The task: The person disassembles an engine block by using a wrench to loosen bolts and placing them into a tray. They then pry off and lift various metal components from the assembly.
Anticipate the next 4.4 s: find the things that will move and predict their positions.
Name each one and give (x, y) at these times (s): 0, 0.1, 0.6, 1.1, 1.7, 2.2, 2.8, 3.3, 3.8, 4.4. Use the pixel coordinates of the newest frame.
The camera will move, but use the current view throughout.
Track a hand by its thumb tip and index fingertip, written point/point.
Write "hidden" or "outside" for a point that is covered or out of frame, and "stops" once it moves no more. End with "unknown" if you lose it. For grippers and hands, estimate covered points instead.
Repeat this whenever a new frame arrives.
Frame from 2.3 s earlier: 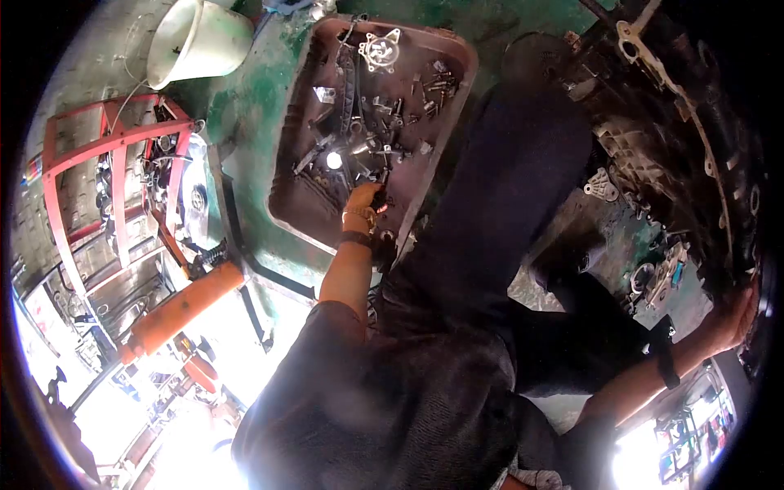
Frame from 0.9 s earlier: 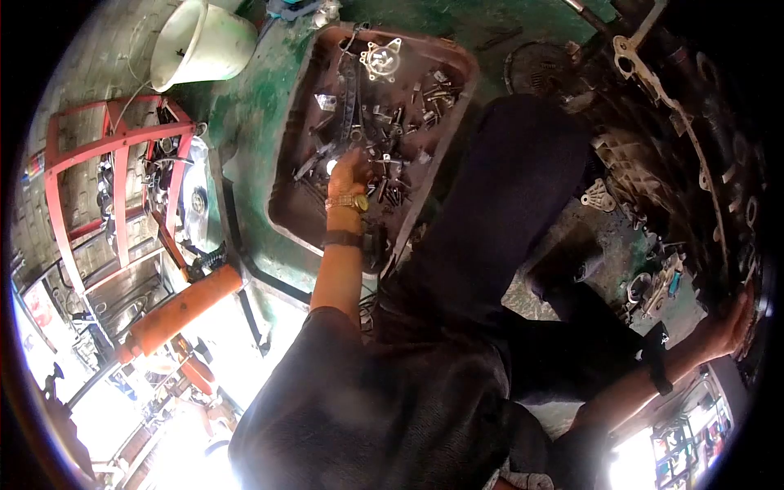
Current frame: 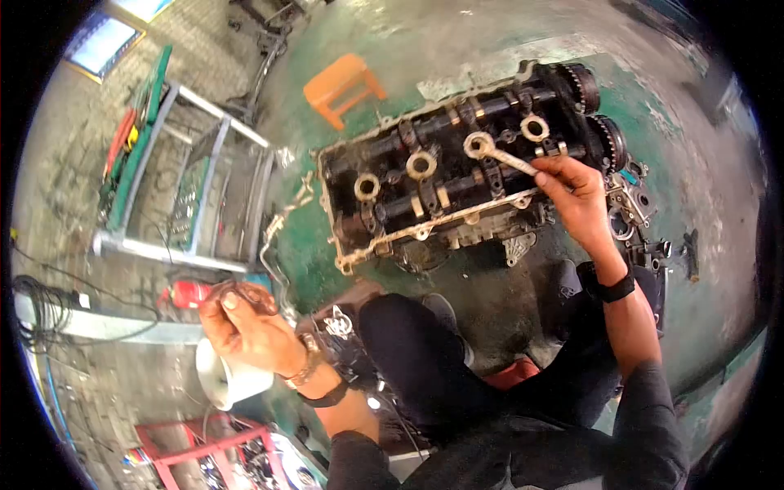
left hand: (222, 289)/(223, 282) (256, 237)/(249, 235) (412, 151)/(404, 131) (409, 145)/(401, 138) (410, 144)/(403, 133) (410, 141)/(403, 131) (410, 138)/(399, 135) (409, 142)/(401, 135) (404, 142)/(394, 139) (410, 139)/(399, 135)

